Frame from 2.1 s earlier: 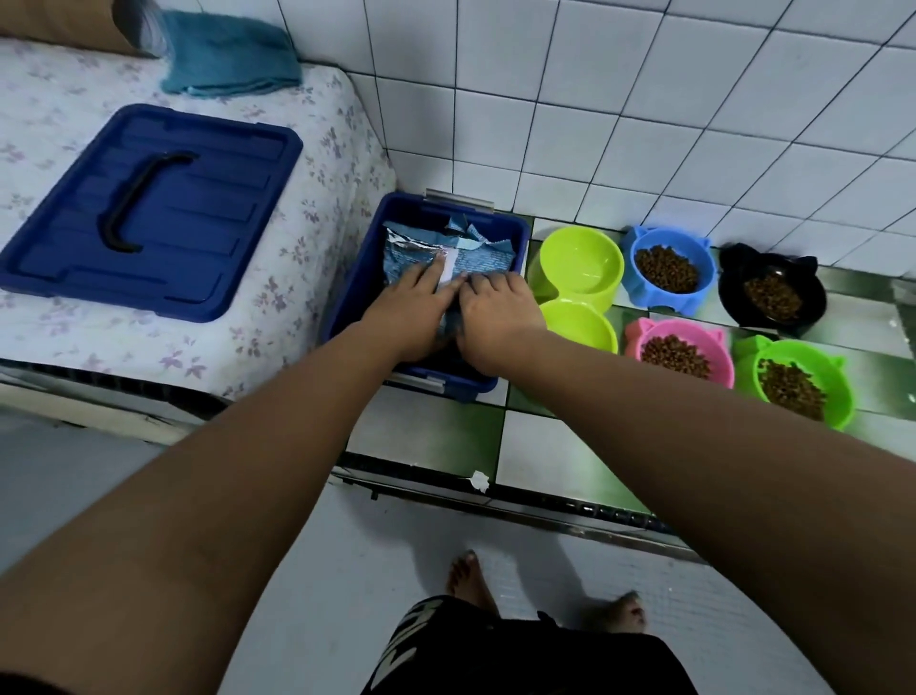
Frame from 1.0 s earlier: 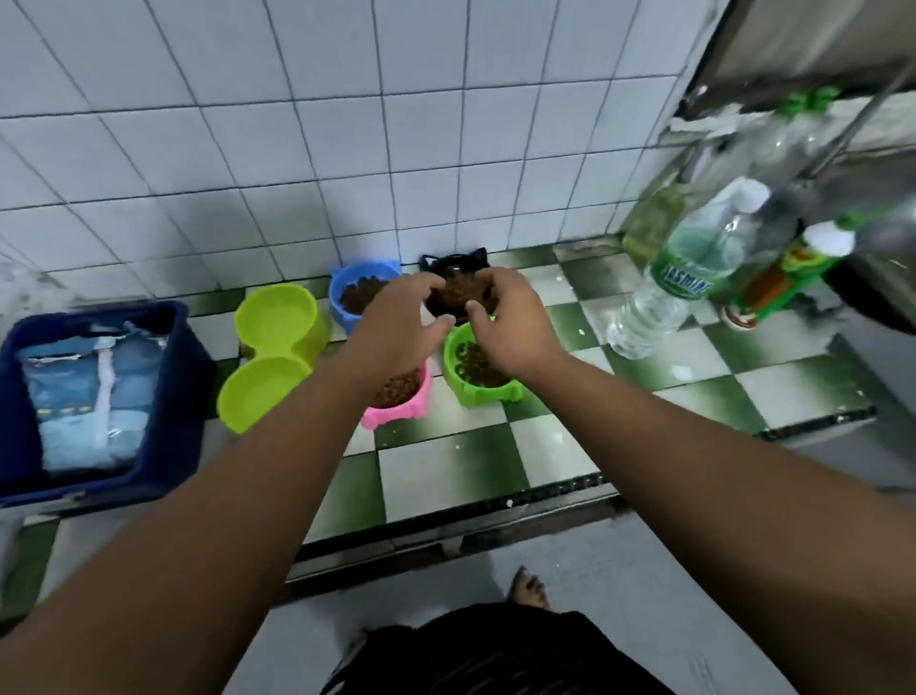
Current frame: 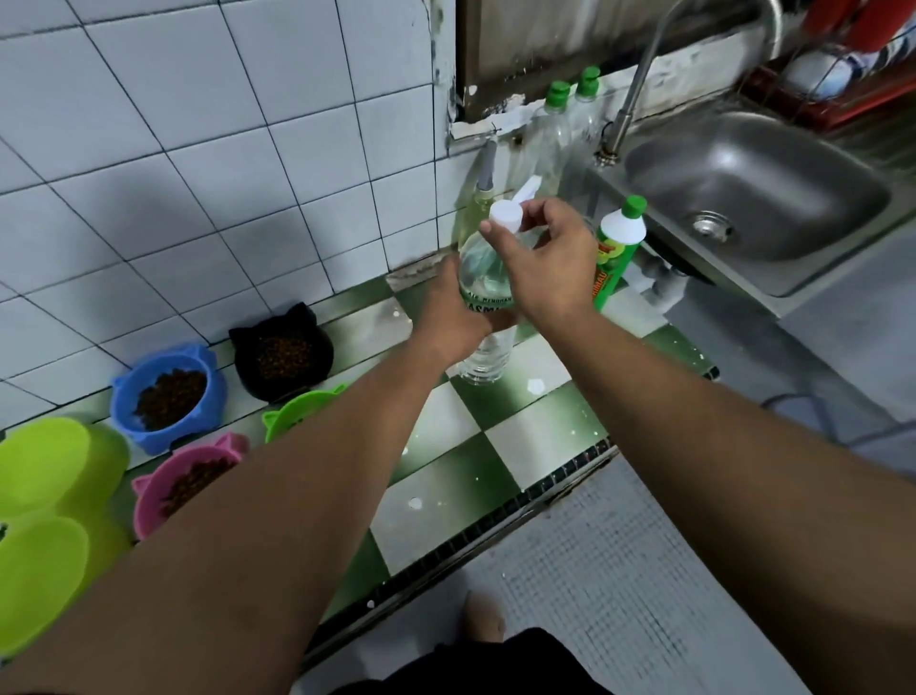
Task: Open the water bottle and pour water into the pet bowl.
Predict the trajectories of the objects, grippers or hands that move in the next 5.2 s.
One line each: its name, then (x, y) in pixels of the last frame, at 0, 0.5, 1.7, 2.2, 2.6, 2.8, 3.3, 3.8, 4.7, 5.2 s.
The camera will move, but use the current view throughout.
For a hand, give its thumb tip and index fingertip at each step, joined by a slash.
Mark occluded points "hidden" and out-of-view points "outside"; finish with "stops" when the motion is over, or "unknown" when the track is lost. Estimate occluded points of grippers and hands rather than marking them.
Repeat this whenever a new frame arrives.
clear water bottle with green label: (490, 294) (490, 292) (487, 295) (489, 297) (489, 297) (491, 297) (452, 274) (208, 332) (148, 388) (159, 395)
white bottle cap: (505, 215) (505, 216) (508, 213) (534, 376) (526, 413) (527, 414) hidden hidden hidden hidden
left hand: (526, 316)/(482, 259) (520, 321)/(478, 262) (516, 327)/(474, 263) (516, 327)/(471, 264) (518, 327)/(473, 265) (525, 324)/(475, 265) (486, 290)/(427, 256) (218, 338)/(164, 333) (114, 391)/(112, 401) (116, 394)/(131, 408)
right hand: (484, 221)/(510, 224) (481, 212)/(511, 195) (507, 216)/(510, 203) (531, 374)/(527, 369) (521, 428)/(523, 412) (509, 418)/(523, 387) (429, 359)/(471, 306) (257, 401)/(273, 332) (232, 415)/(199, 345) (240, 412)/(196, 348)

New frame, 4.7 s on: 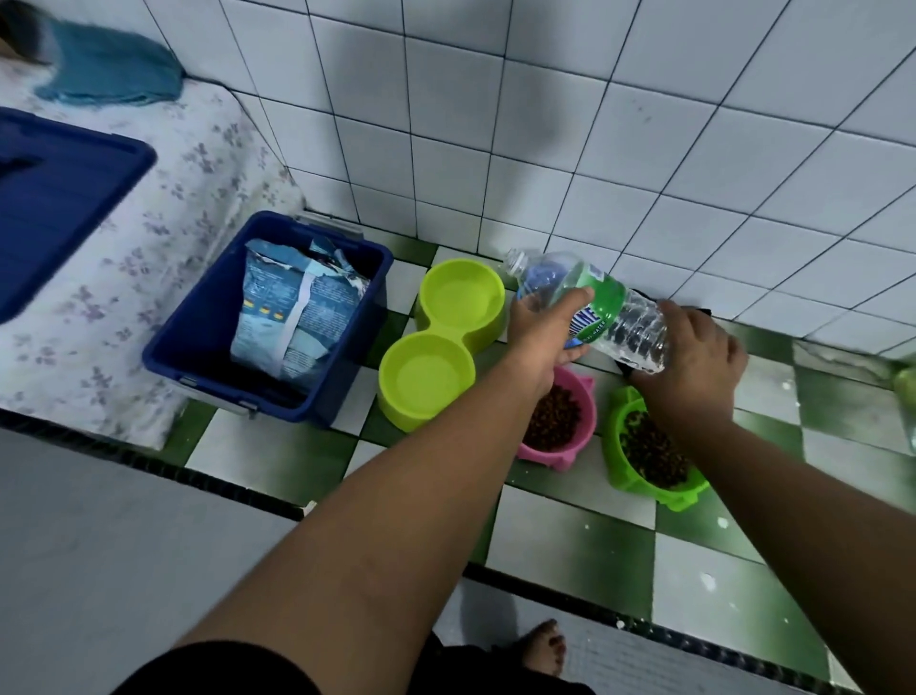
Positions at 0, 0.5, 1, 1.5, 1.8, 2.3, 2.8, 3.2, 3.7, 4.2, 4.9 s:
clear water bottle with green label: (594, 307) (588, 315) (585, 316) (585, 318) (584, 320) (587, 310) (609, 308) (582, 357) (564, 390) (559, 402) (557, 402)
left hand: (594, 299)/(569, 299) (584, 298)/(556, 306) (581, 307)/(562, 314) (578, 309)/(564, 316) (577, 312)/(565, 319) (582, 298)/(534, 301) (612, 290)/(555, 290) (573, 345)/(522, 338) (549, 378)/(506, 365) (542, 395)/(512, 386) (540, 396)/(511, 389)
right hand: (630, 376)/(665, 305) (636, 378)/(658, 305) (639, 378)/(655, 306) (645, 378)/(656, 305) (650, 379)/(659, 307) (643, 378)/(660, 306) (643, 385)/(684, 310) (628, 432)/(659, 355) (622, 458)/(644, 386) (635, 471)/(644, 400) (640, 469)/(644, 399)

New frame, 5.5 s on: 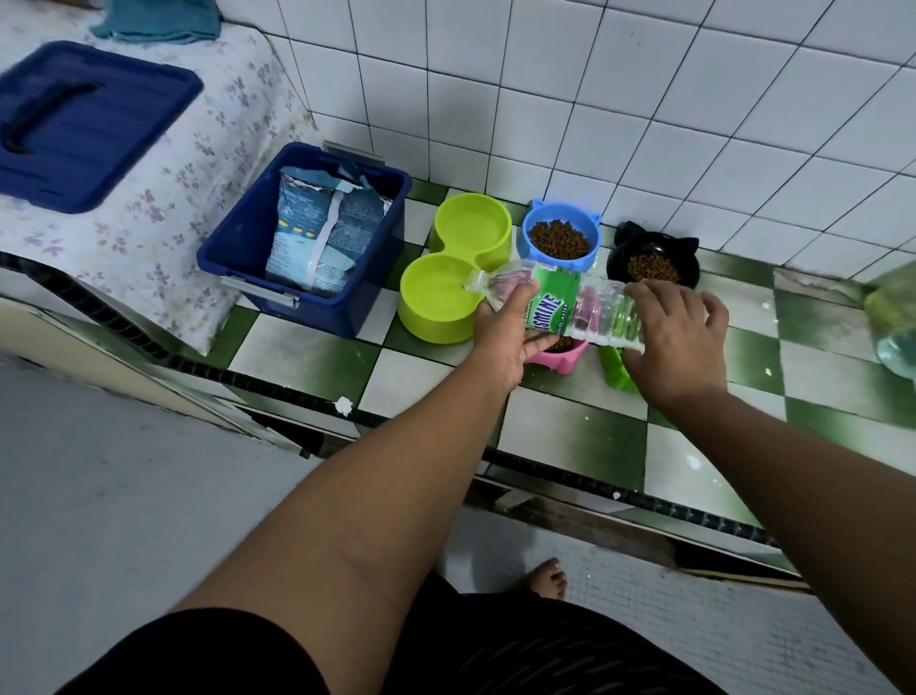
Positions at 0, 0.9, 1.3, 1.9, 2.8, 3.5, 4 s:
clear water bottle with green label: (558, 301) (562, 284) (603, 239) (853, 253) outside outside outside
white bottle cap: hidden hidden (850, 485) (850, 485) (850, 485) outside outside
left hand: (542, 290)/(515, 298) (549, 267)/(512, 268) (612, 224)/(563, 213) (913, 298)/(832, 224) outside outside outside
right hand: (634, 354)/(637, 289) (623, 348)/(639, 283) (624, 329)/(675, 269) (773, 349)/(863, 326) (849, 468)/(890, 458) outside outside

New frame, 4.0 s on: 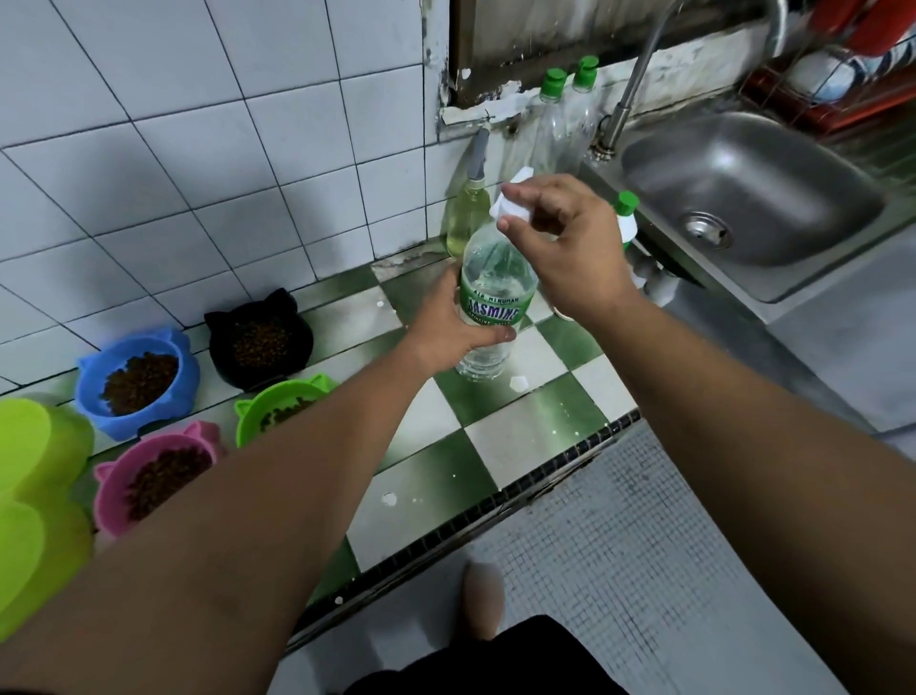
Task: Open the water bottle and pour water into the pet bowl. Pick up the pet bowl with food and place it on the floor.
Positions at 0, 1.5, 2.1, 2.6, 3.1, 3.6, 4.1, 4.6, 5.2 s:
pink cat-ear bowl: (157, 479) (157, 479) (157, 479) (181, 478) (197, 477) (176, 514) outside outside hidden
green cat-ear bowl: (281, 410) (281, 410) (281, 410) (280, 436) (289, 439) (283, 467) (223, 592) outside hidden
left hand: (517, 337)/(481, 273) (515, 347)/(479, 282) (172, 446)/(164, 435) (158, 519)/(144, 528) (152, 507)/(150, 501) (113, 550)/(108, 510) outside outside unknown
right hand: (504, 218)/(508, 189) (485, 218)/(528, 215) (307, 388)/(322, 375) (307, 438)/(334, 414) (323, 438)/(334, 405) (326, 474)/(339, 430) (275, 577)/(281, 518) outside unknown

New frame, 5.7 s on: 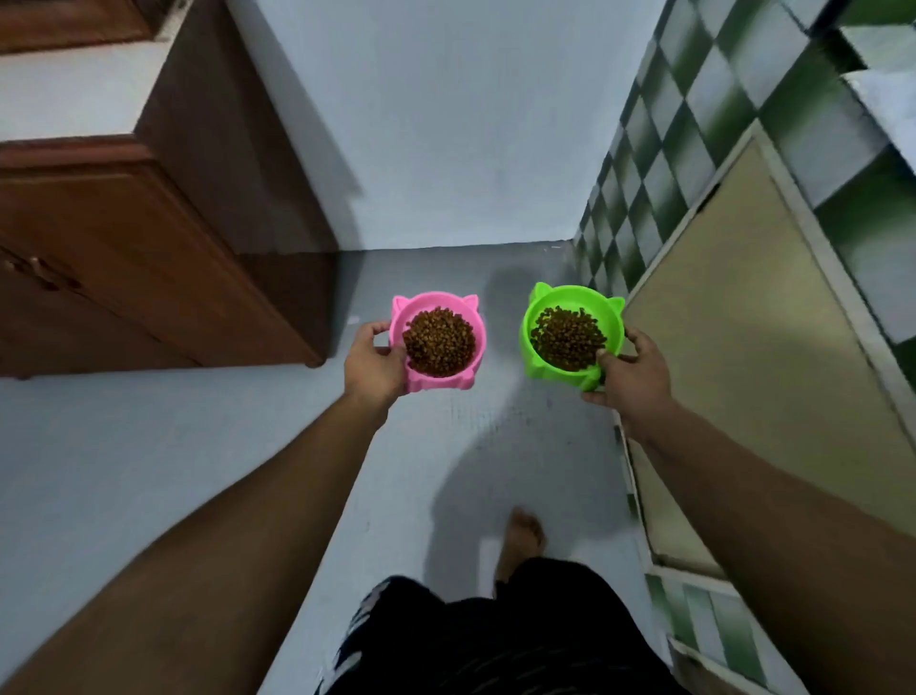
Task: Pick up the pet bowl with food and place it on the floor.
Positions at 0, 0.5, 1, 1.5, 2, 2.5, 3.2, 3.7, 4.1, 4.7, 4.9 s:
pink cat-ear bowl: (438, 341) (463, 221) (471, 256) (467, 268) stops
green cat-ear bowl: (571, 335) (550, 219) (524, 251) (515, 268) stops
left hand: (407, 345)/(398, 331) (441, 219)/(437, 208) (458, 256)/(453, 251) (457, 265)/(451, 265) (457, 265)/(446, 261) (488, 182)/(477, 177) (502, 151)/(502, 136) (693, 330)/(702, 304) outside outside unknown
right hand: (595, 354)/(611, 328) (569, 223)/(579, 208) (534, 255)/(541, 246) (524, 271)/(529, 264) (521, 266)/(534, 264) (537, 180)/(545, 176) (546, 150)/(576, 132) (769, 351)/(833, 338) outside unknown

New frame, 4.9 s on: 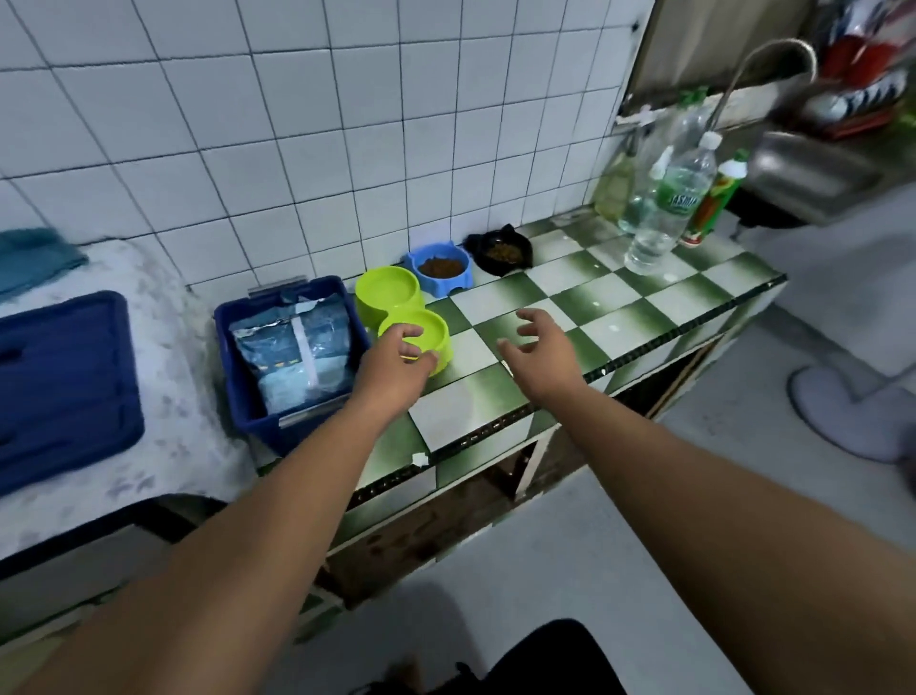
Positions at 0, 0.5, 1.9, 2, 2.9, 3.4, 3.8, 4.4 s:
blue cat-ear bowl: (441, 268) (441, 268) (467, 269) (470, 272) (360, 404) outside outside outside
black cat-ear bowl: (499, 252) (499, 252) (518, 249) (522, 249) (454, 323) (204, 658) outside outside
left hand: (438, 350)/(425, 334) (467, 274)/(440, 266) (458, 273)/(442, 259) (458, 278)/(448, 261) (342, 445)/(306, 427) outside outside unknown
right hand: (499, 338)/(519, 312) (520, 258)/(528, 248) (542, 250)/(537, 234) (546, 251)/(541, 235) (491, 322)/(475, 289) (262, 625)/(223, 580) outside outside

